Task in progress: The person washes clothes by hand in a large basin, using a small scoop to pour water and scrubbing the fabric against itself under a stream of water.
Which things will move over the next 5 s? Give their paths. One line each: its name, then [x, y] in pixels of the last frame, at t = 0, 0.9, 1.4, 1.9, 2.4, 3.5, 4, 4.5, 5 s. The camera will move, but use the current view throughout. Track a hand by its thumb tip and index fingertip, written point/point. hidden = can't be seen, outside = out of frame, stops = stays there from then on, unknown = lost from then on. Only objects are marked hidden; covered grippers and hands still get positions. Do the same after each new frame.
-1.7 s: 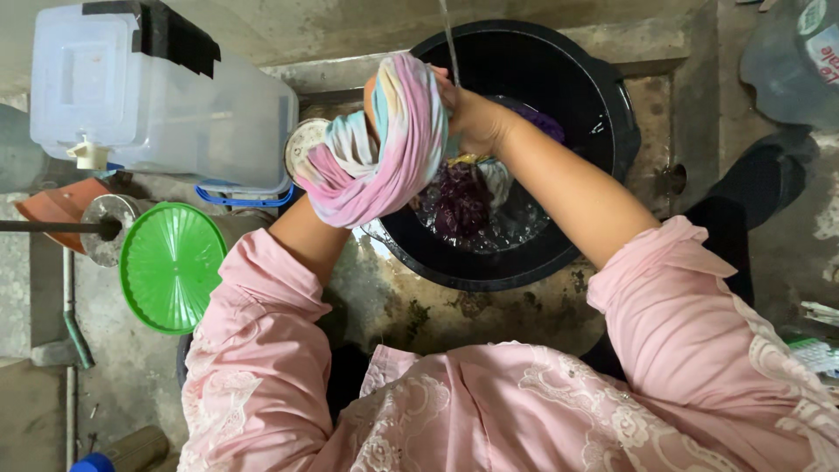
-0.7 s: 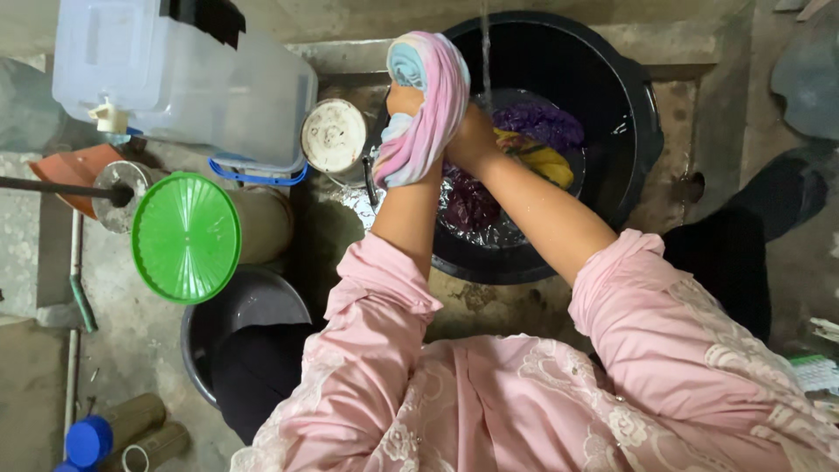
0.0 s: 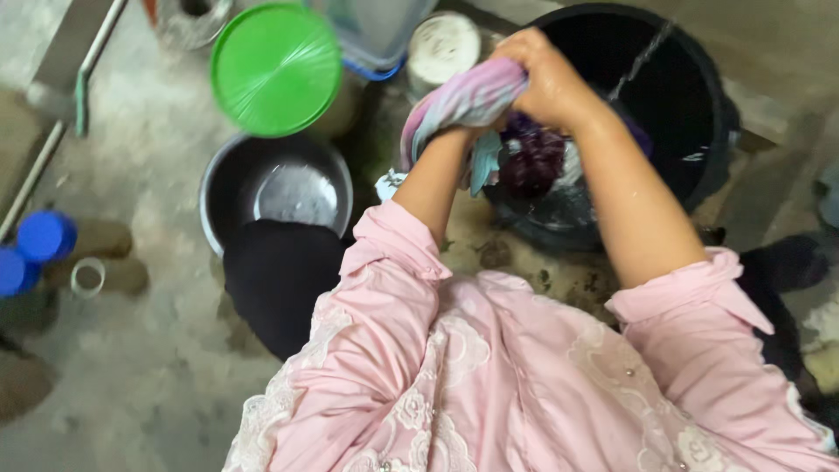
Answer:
pink and blue tie-dye cloth: [459, 105] [314, 196] stops
dark maroon cloth: [530, 155] [530, 155] [530, 155] [532, 169] [558, 177] [645, 44] [606, 88] [582, 155] [584, 152]
left hand: [516, 108]/[513, 109] [397, 174]/[394, 181] [499, 190]/[473, 165] [504, 214]/[478, 173] [493, 202]/[475, 153] [539, 23]/[540, 19] [599, 9]/[601, 14] [610, 13]/[610, 55] [608, 55]/[616, 67]
right hand: [496, 101]/[483, 49] [404, 139]/[401, 127] [569, 190]/[567, 188] [534, 190]/[552, 150] [587, 174]/[589, 167] outside [651, 68]/[595, 79] [609, 45]/[618, 41] [606, 54]/[618, 57]

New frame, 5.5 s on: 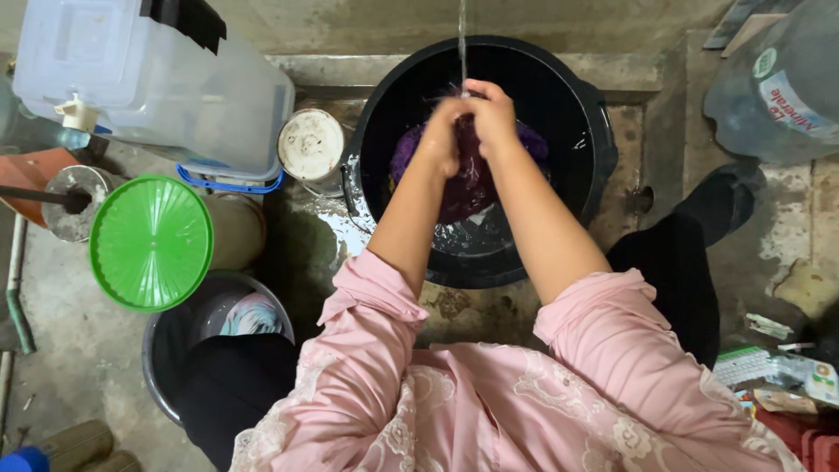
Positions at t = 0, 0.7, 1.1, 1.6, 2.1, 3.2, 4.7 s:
dark maroon cloth: [467, 164] [460, 174] [444, 138] [453, 179] [425, 149] [446, 192] [458, 166]
left hand: [465, 100]/[472, 103] [442, 105]/[441, 108] [433, 99]/[453, 111] [440, 115]/[444, 110] [425, 93]/[448, 108] [433, 96]/[452, 107] [441, 95]/[470, 121]
right hand: [462, 99]/[464, 80] [452, 96]/[473, 101] [432, 130]/[434, 117] [450, 107]/[469, 105] [409, 142]/[418, 131] [414, 123]/[440, 136] [462, 104]/[456, 110]

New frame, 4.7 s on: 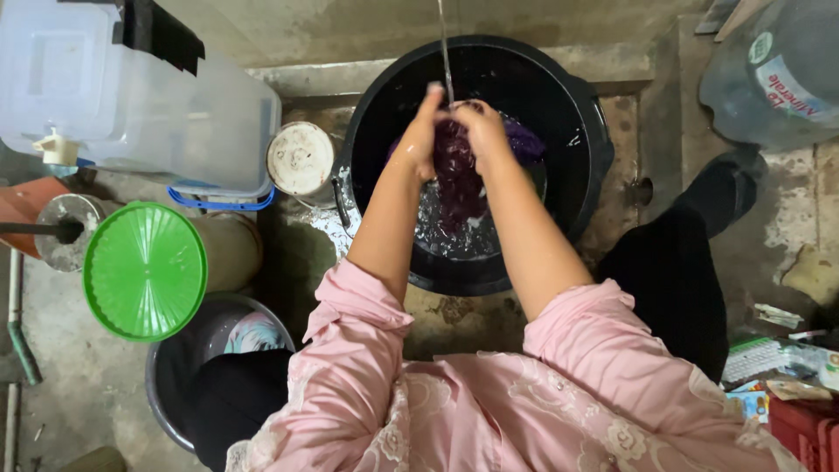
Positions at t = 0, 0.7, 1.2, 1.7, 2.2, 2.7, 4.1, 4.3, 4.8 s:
dark maroon cloth: [455, 168] [449, 186] [438, 172] [447, 167] [446, 200] [453, 173] [472, 182] [444, 190] [433, 176]
left hand: [433, 97]/[464, 122] [439, 110]/[446, 109] [418, 96]/[438, 104] [417, 106]/[420, 95] [432, 119]/[442, 116] [426, 115]/[444, 123] [431, 119]/[444, 116] [435, 122]/[440, 117] [396, 105]/[423, 115]
right hand: [456, 105]/[450, 111] [440, 101]/[456, 100] [419, 127]/[424, 103] [439, 101]/[458, 80] [422, 112]/[427, 117] [463, 102]/[468, 107] [403, 138]/[411, 138] [439, 109]/[446, 117] [421, 141]/[415, 120]

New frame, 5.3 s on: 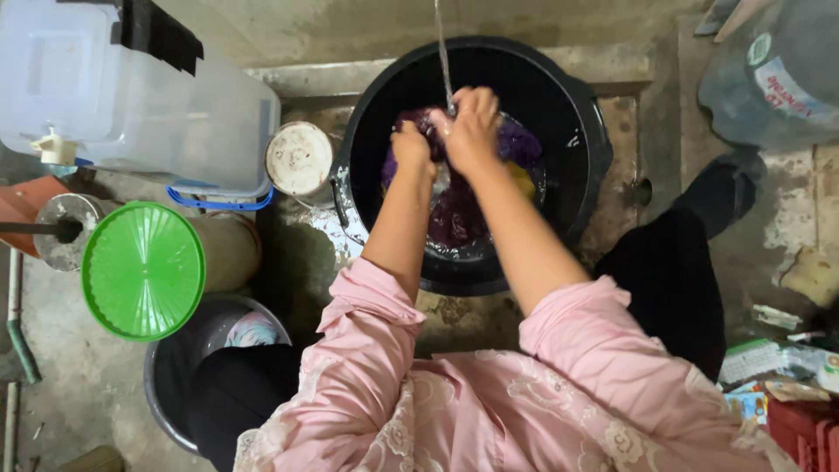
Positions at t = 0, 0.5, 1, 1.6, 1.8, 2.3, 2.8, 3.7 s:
dark maroon cloth: [448, 184] [445, 204] [449, 176] [484, 189] [445, 200] [449, 196] [464, 178] [457, 168]
left hand: [410, 118]/[427, 120] [414, 90]/[436, 101] [436, 117]/[436, 104] [443, 128]/[453, 127] [448, 130]/[453, 131] [437, 118]/[453, 123] [453, 129]/[442, 126] [424, 97]/[441, 104]
right hand: [436, 114]/[456, 101] [406, 152]/[411, 134] [443, 106]/[450, 110] [404, 148]/[418, 150] [442, 120]/[451, 124] [442, 141]/[437, 134] [459, 103]/[455, 106] [447, 97]/[449, 89]

